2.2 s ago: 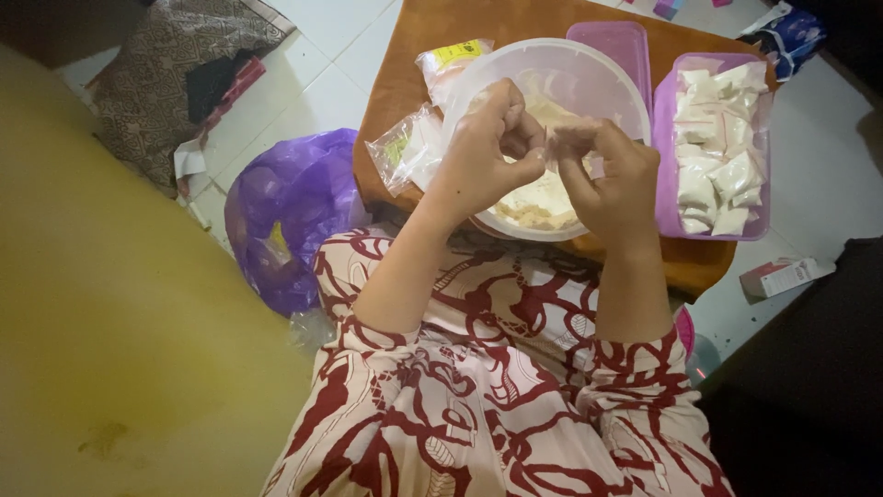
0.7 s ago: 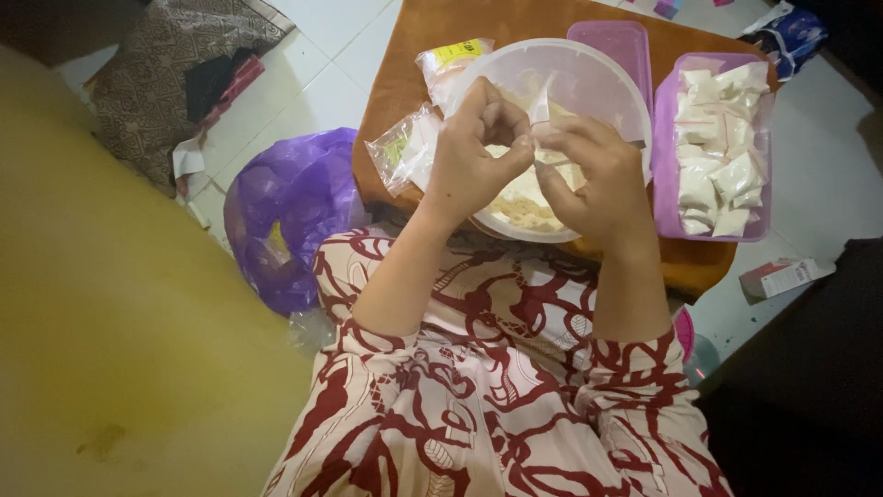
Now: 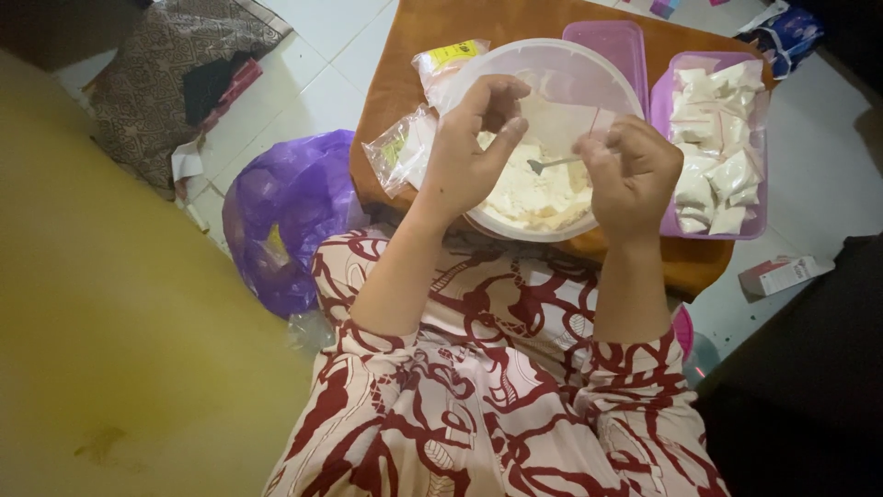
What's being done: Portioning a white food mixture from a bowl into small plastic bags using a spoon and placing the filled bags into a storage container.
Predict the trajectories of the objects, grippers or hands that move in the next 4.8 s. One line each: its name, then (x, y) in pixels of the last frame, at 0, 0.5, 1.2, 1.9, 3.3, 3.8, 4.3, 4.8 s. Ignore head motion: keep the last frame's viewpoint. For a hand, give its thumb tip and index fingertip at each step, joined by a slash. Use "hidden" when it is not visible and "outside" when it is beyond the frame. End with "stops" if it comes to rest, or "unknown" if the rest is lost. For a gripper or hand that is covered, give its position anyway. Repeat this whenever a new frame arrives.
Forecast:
small clear zip bag: (566, 127) (564, 118) (556, 130) (541, 131) (541, 131) (529, 108) (532, 101) (524, 102)
long metal spoon: (571, 159) (571, 159) (571, 159) (571, 159) (571, 159) (571, 159) (575, 166) (554, 148)
left hand: (519, 127)/(524, 94) (533, 123)/(524, 132) (550, 151)/(556, 108) (560, 161)/(542, 119) (550, 160)/(549, 115) (559, 128)/(536, 84) (557, 121)/(532, 86) (552, 123)/(527, 90)
right hand: (589, 148)/(581, 151) (594, 142)/(572, 142) (573, 147)/(551, 135) (559, 152)/(541, 131) (562, 156)/(549, 152) (614, 128)/(619, 97) (600, 157)/(589, 151) (549, 154)/(545, 152)

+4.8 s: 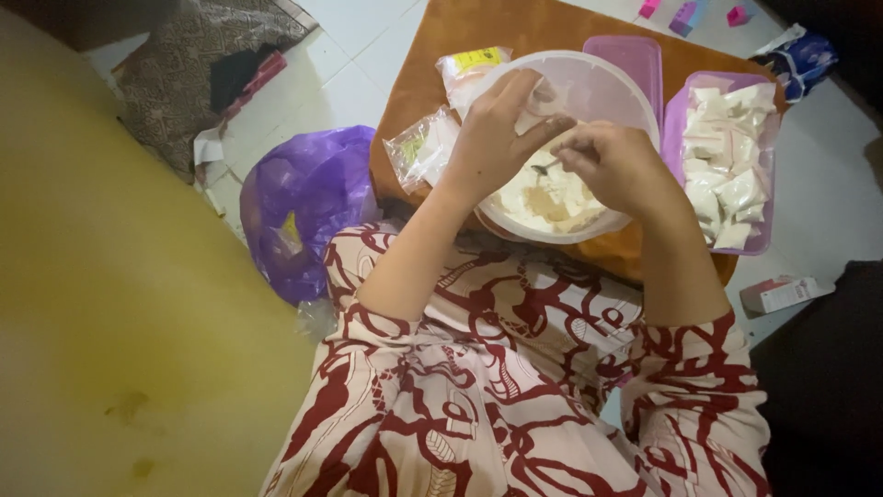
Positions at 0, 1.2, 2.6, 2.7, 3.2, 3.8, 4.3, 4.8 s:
small clear zip bag: (542, 102) (549, 127) (516, 91) (515, 91) (526, 95) (545, 139) (550, 124) (536, 105)
long metal spoon: (568, 149) (686, 133) (620, 120) (585, 126) (591, 132) (689, 122) (601, 146) (594, 132)
left hand: (569, 124)/(545, 90) (573, 151)/(554, 101) (549, 103)/(531, 82) (548, 102)/(530, 80) (558, 112)/(539, 82) (560, 161)/(541, 131) (571, 148)/(550, 120) (566, 129)/(542, 88)
right hand: (562, 156)/(558, 155) (770, 112)/(750, 116) (673, 98)/(642, 107) (622, 102)/(604, 111) (629, 99)/(615, 106) (786, 94)/(763, 103) (634, 166)/(628, 161) (633, 110)/(622, 112)

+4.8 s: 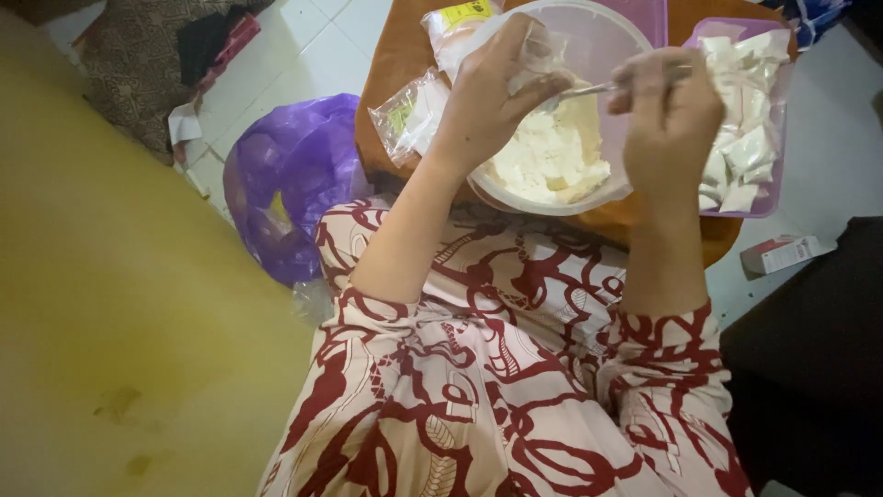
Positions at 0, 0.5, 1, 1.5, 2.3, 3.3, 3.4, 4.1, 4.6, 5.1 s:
small clear zip bag: (538, 58) (547, 61) (555, 91) (555, 91) (533, 45) (545, 66) (548, 68) (554, 90) (557, 79) (518, 47)
long metal spoon: (603, 88) (604, 88) (710, 91) (675, 86) (640, 96) (696, 95) (702, 96) (726, 82) (600, 114) (625, 91)
left hand: (571, 86)/(545, 37) (574, 89)/(547, 33) (571, 119)/(549, 73) (567, 119)/(545, 78) (563, 63)/(531, 25) (575, 88)/(543, 31) (580, 91)/(546, 37) (573, 121)/(552, 58) (577, 111)/(546, 67) (557, 67)/(528, 31)
right hand: (648, 61)/(635, 63) (644, 51)/(633, 53) (805, 62)/(783, 66) (758, 66)/(739, 65) (690, 78)/(681, 74) (782, 68)/(765, 66) (783, 72)/(767, 74) (848, 71)/(830, 65) (626, 125)/(620, 121) (673, 73)/(660, 67)

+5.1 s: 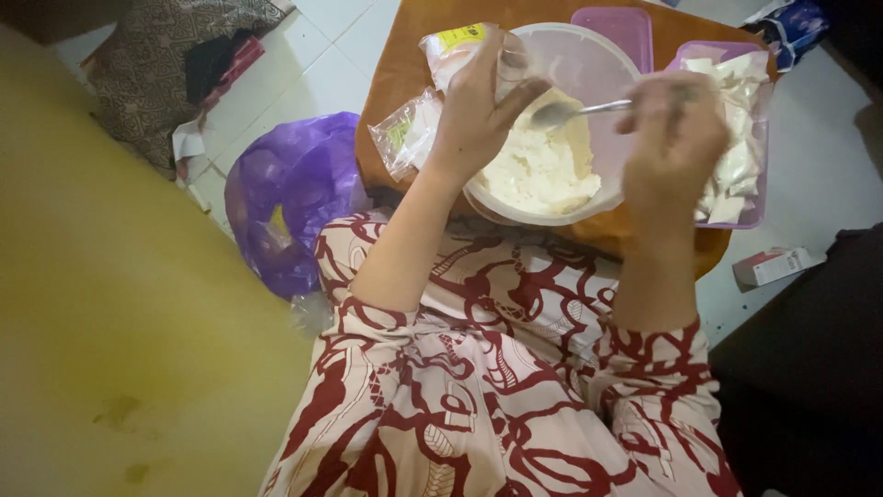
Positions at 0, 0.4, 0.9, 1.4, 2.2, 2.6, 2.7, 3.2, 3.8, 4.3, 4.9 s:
small clear zip bag: (512, 66) (514, 66) (543, 95) (542, 95) (514, 60) (529, 127) (527, 135) (530, 134) (528, 119) (507, 101) (524, 119)
long metal spoon: (610, 106) (564, 131) (696, 94) (605, 111) (567, 119) (659, 126) (663, 127) (688, 120) (599, 152) (550, 127) (655, 123)
left hand: (548, 85)/(520, 52) (553, 86)/(523, 50) (562, 119)/(534, 74) (565, 121)/(536, 76) (547, 80)/(514, 17) (557, 152)/(534, 101) (556, 160)/(530, 111) (557, 156)/(526, 113) (555, 140)/(526, 98) (524, 115)/(504, 75) (552, 143)/(522, 95)
right hand: (653, 90)/(641, 85) (602, 91)/(587, 95) (800, 73)/(782, 71) (647, 129)/(642, 126) (603, 89)/(587, 92) (722, 104)/(708, 105) (729, 107)/(719, 105) (781, 103)/(768, 104) (649, 179)/(640, 180) (572, 110)/(561, 108) (726, 94)/(714, 92)

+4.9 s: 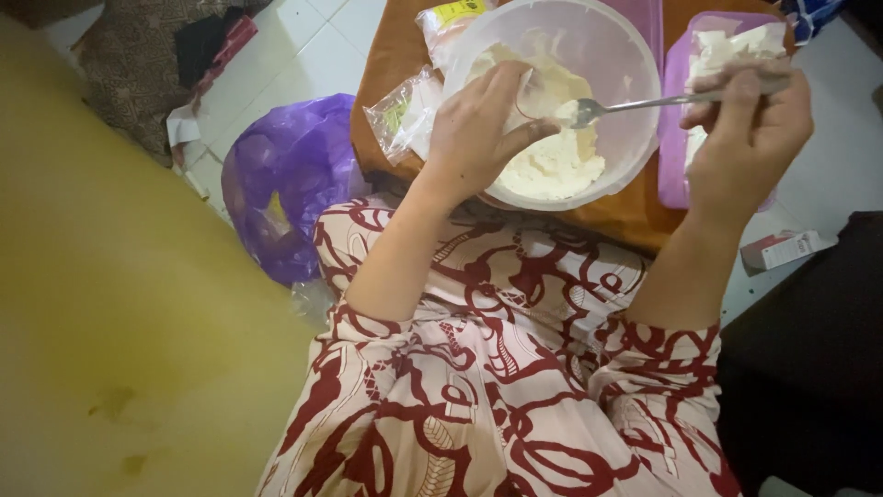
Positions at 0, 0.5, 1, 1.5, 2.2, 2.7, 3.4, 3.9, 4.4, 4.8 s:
long metal spoon: (669, 101) (708, 94) (599, 123) (677, 98) (576, 100) (705, 89) (692, 92) (559, 143) (700, 100) (693, 101)
left hand: (557, 125)/(525, 73) (558, 135)/(525, 79) (556, 131)/(522, 94) (543, 114)/(520, 71) (551, 125)/(517, 69) (554, 136)/(530, 88) (553, 121)/(526, 76) (555, 125)/(523, 69) (561, 133)/(527, 82) (558, 137)/(527, 91)
right hand: (749, 68)/(735, 66) (803, 76)/(801, 73) (654, 118)/(640, 120) (807, 171)/(798, 160) (604, 79)/(595, 74) (801, 70)/(801, 68) (809, 130)/(817, 124) (582, 116)/(574, 113) (793, 77)/(787, 78) (796, 85)/(791, 81)

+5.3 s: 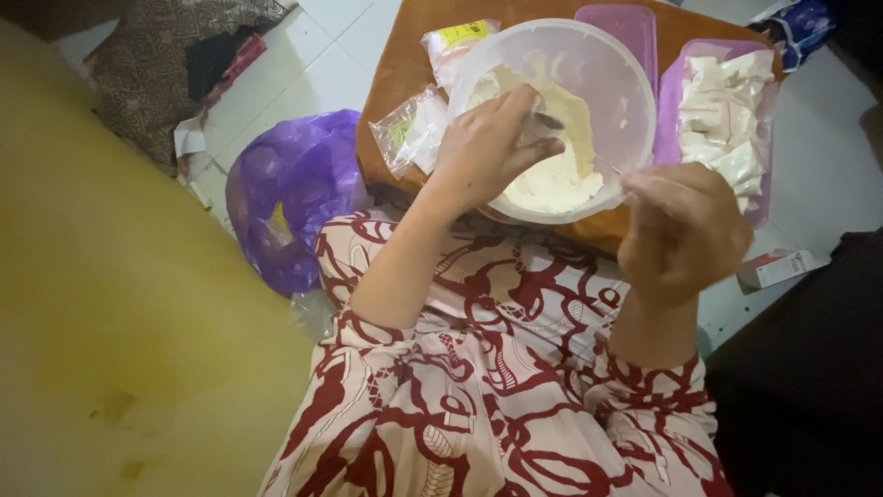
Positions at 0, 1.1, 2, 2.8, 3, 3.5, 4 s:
small clear zip bag: (534, 127) (525, 116) (526, 119) (528, 120) (528, 114) (515, 101) (519, 111)
long metal spoon: (596, 157) (632, 139) (688, 134) (618, 133) (583, 152) (579, 138) (625, 143)
left hand: (559, 146)/(528, 112) (558, 136)/(524, 92) (556, 140)/(520, 102) (555, 139)/(522, 95) (553, 131)/(522, 93) (527, 109)/(517, 77) (549, 132)/(518, 84)
right hand: (637, 179)/(638, 185) (695, 105)/(682, 107) (757, 134)/(754, 129) (698, 140)/(698, 135) (627, 185)/(627, 188) (611, 118)/(597, 119) (688, 112)/(673, 113)

